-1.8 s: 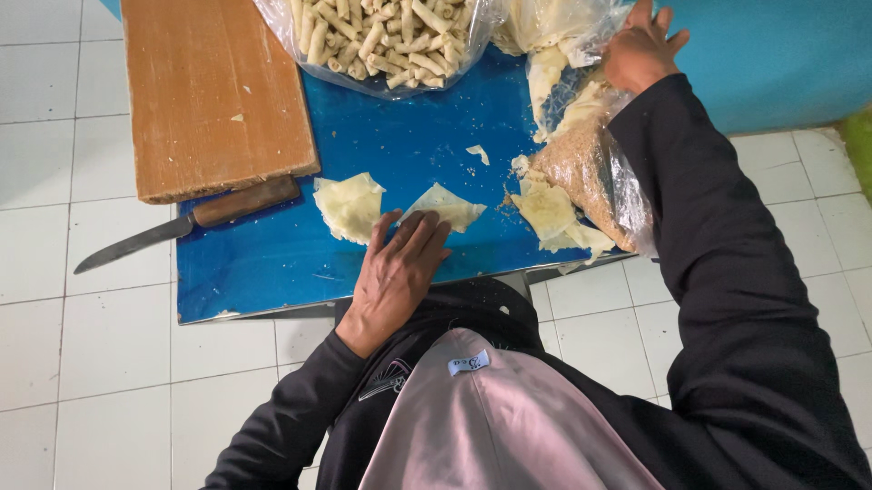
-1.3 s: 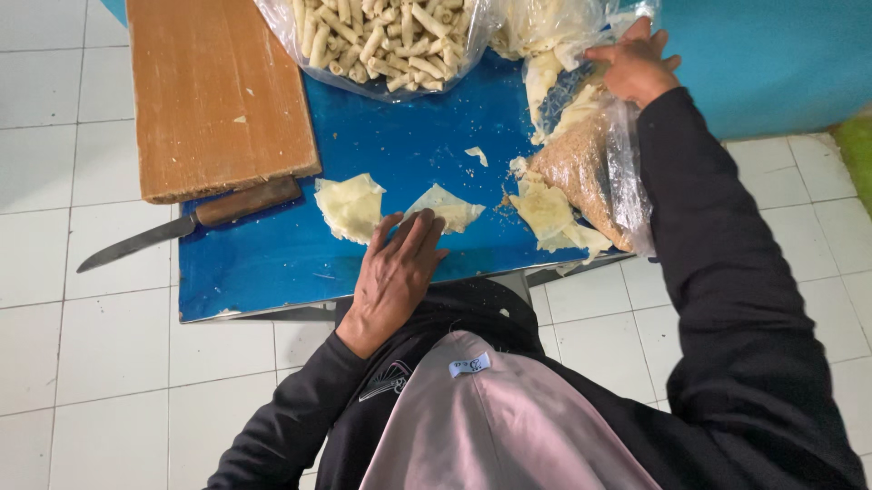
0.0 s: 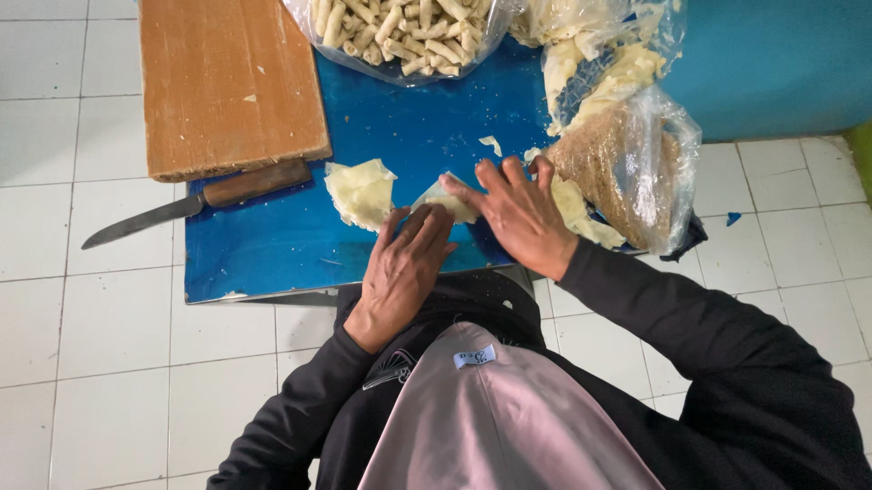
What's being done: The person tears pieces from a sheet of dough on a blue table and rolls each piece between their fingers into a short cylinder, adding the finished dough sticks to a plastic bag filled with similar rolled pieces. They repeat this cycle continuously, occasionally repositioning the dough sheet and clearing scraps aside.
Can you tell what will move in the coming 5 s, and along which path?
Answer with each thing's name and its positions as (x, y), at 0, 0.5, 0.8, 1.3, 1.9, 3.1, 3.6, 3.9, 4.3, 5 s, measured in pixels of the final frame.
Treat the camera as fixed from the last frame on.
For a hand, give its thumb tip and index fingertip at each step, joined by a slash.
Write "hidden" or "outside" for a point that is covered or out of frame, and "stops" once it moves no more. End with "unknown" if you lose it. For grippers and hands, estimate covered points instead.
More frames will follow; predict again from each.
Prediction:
left hand: (452, 249)/(450, 213) (454, 237)/(449, 214) (440, 226)/(439, 205) (421, 215)/(412, 208) (448, 216)/(441, 201) (456, 237)/(454, 203) (459, 243)/(457, 211) (443, 214)/(448, 208) (449, 215)/(447, 207) (455, 196)/(445, 192)
right hand: (491, 197)/(450, 179) (661, 183)/(651, 176) (652, 203)/(638, 199) (627, 170)/(632, 166) (485, 214)/(456, 208) (488, 222)/(471, 204) (478, 217)/(476, 208) (471, 202)/(473, 199) (469, 217)/(462, 204) (464, 198)/(467, 193)

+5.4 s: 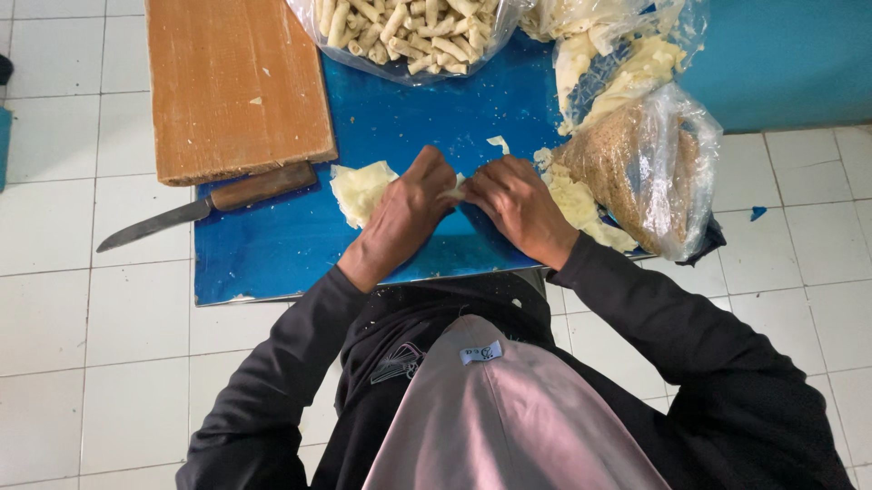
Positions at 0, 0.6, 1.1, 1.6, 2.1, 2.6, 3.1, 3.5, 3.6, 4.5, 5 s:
thin dough wrapper piece: (455, 189) (460, 182) (451, 175) (438, 163) hidden hidden hidden hidden hidden hidden hidden
stack of pale dough wrappers: (360, 191) (360, 191) (381, 193) (372, 198) (379, 199) (385, 200) (382, 199) (385, 201) (384, 201) (366, 204) (366, 204)
thin dough wrapper piece: hidden hidden hidden hidden hidden hidden (420, 157) (456, 178) (453, 187) stops
left hand: (452, 203)/(447, 190) (451, 192)/(450, 175) (382, 193)/(371, 166) (371, 206)/(339, 182) (367, 193)/(349, 178) (372, 190)/(353, 157) (362, 189)/(337, 164) (368, 188)/(340, 161) (367, 188)/(339, 164) (459, 181)/(454, 175) (452, 159)/(451, 154)
right hand: (468, 197)/(471, 187) (479, 187)/(468, 170) (474, 185)/(456, 159) (453, 169)/(449, 158) outside (384, 193)/(392, 170) (448, 153)/(446, 150) (470, 160)/(461, 159) (464, 165)/(458, 167) (481, 173)/(478, 178) (477, 172)/(480, 167)

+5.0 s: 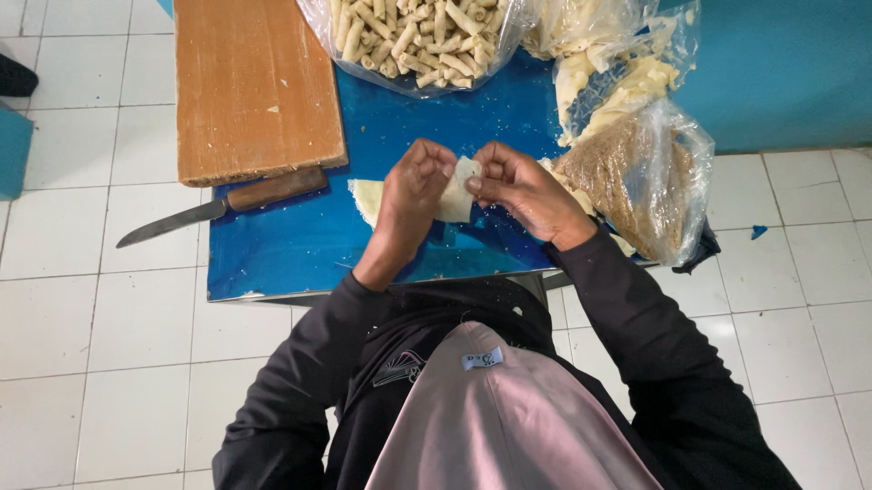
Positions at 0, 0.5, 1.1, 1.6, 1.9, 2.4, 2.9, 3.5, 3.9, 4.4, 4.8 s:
thin dough wrapper piece: (456, 192) (463, 173) (460, 188) (460, 190) (456, 188) (452, 192) (452, 196) (455, 192) (457, 194) stops
ragged yellow dough scraps: (582, 201) (582, 201) (582, 201) (582, 201) (582, 201) (582, 201) (582, 201) (582, 201) (548, 201) (569, 204) (542, 202)
left hand: (452, 164)/(451, 159) (444, 176)/(458, 159) (450, 243)/(466, 210) (474, 255)/(467, 209) (476, 256)/(468, 210) (475, 259)/(466, 212) (476, 260)/(467, 214) (470, 256)/(470, 213) (476, 253)/(478, 214) (565, 227)/(561, 210) (526, 202)/(518, 204)
right hand: (476, 176)/(478, 172) (481, 170)/(479, 164) (573, 134)/(544, 140) (627, 90)/(614, 86) (600, 94)/(591, 97) (500, 193)/(460, 178) (496, 198)/(454, 181) (562, 211)/(553, 193) (582, 236)/(583, 219) (596, 221)/(601, 210) (540, 212)/(544, 194)

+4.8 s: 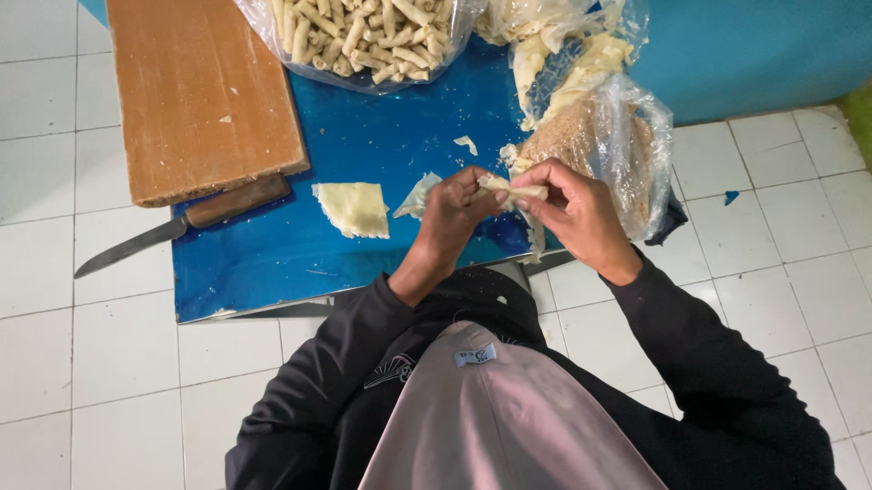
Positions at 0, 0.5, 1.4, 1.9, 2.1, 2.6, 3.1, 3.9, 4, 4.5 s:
thin dough wrapper piece: (417, 197) (417, 197) (417, 197) (445, 206) (442, 207) stops
ragged yellow dough scraps: (518, 192) (534, 194) (554, 198) (554, 198) (554, 198) (527, 202) (526, 192) stops
left hand: (503, 192)/(496, 195) (459, 205)/(462, 206) (446, 211)/(446, 189) (443, 216)/(432, 180) (431, 217)/(425, 189) (446, 246)/(448, 209) (424, 226)/(419, 198) (419, 215)/(399, 203) (419, 214)/(401, 203) (417, 209)/(408, 195)
right hand: (519, 202)/(520, 183) (551, 162)/(542, 152) (463, 209)/(467, 171) (468, 211)/(472, 180) (461, 213)/(465, 181) (525, 185)/(526, 178) (637, 151)/(630, 146) (620, 145)/(612, 148) (618, 155)/(616, 152) (470, 191)/(474, 189)

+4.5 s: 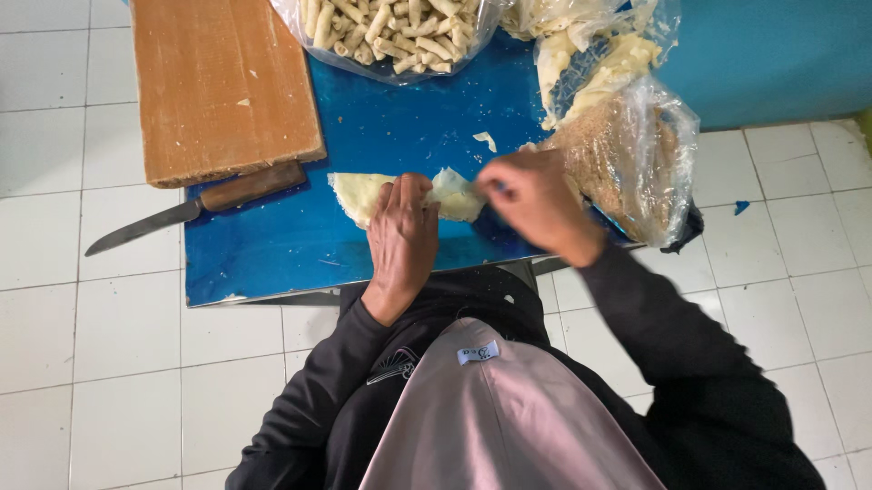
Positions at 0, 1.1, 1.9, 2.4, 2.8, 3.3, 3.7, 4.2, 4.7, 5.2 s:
thin dough wrapper piece: (455, 196) (456, 194) (451, 196) (454, 193) (452, 191) (450, 190) (447, 188) (448, 186) (444, 175) (445, 136)
left hand: (432, 204)/(424, 189) (444, 220)/(439, 191) (451, 233)/(443, 201) (440, 193)/(442, 194) (444, 209)/(442, 201) (445, 202)/(443, 195) (440, 201)/(442, 187) (439, 197)/(440, 176) (410, 182)/(411, 164) (361, 205)/(334, 177)
right hand: (487, 187)/(490, 186) (490, 201)/(495, 192) (471, 209)/(470, 204) (468, 193)/(461, 188) (460, 214)/(455, 202) (456, 202)/(457, 197) (455, 201)/(461, 191) (464, 190)/(462, 180) (460, 183)/(453, 167) (459, 137)/(451, 132)

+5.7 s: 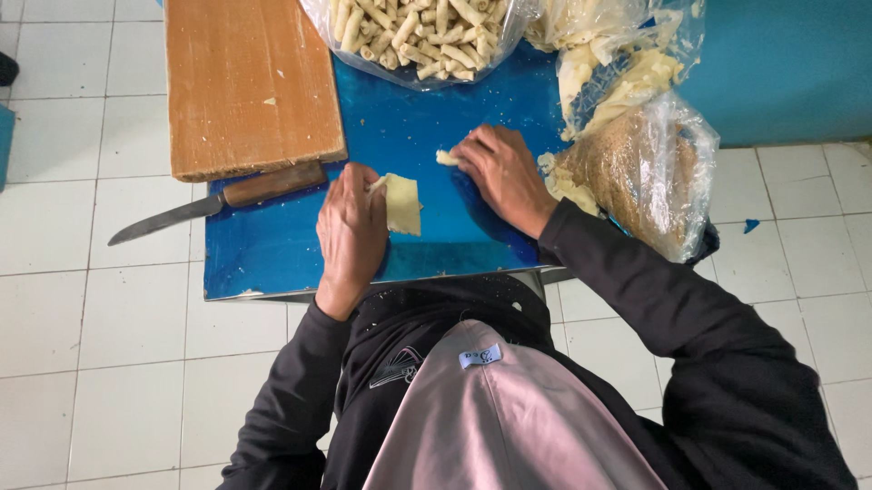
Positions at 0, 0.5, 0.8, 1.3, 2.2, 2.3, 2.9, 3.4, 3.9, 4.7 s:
stack of pale dough wrappers: (399, 203) (395, 192) (398, 184) (407, 188) (394, 187) (399, 182) (418, 194) (385, 187) (439, 208) (460, 198)
thin dough wrapper piece: hidden hidden hidden hidden hidden hidden (461, 141) (456, 183) (459, 169) (459, 169)
left hand: (382, 188)/(370, 178) (392, 187)/(364, 158) (379, 180)/(363, 152) (394, 184)/(364, 144) (372, 188)/(359, 160) (385, 179)/(373, 153) (413, 191)/(405, 173) (390, 180)/(379, 176) (432, 179)/(436, 173) (445, 200)/(433, 166)
right hand: (459, 163)/(455, 156) outside (406, 191)/(413, 169) (421, 185)/(419, 186) (444, 195)/(444, 168) (430, 199)/(433, 164) (483, 119)/(480, 120) (467, 204)/(458, 191) (458, 196)/(456, 190) (472, 189)/(476, 177)

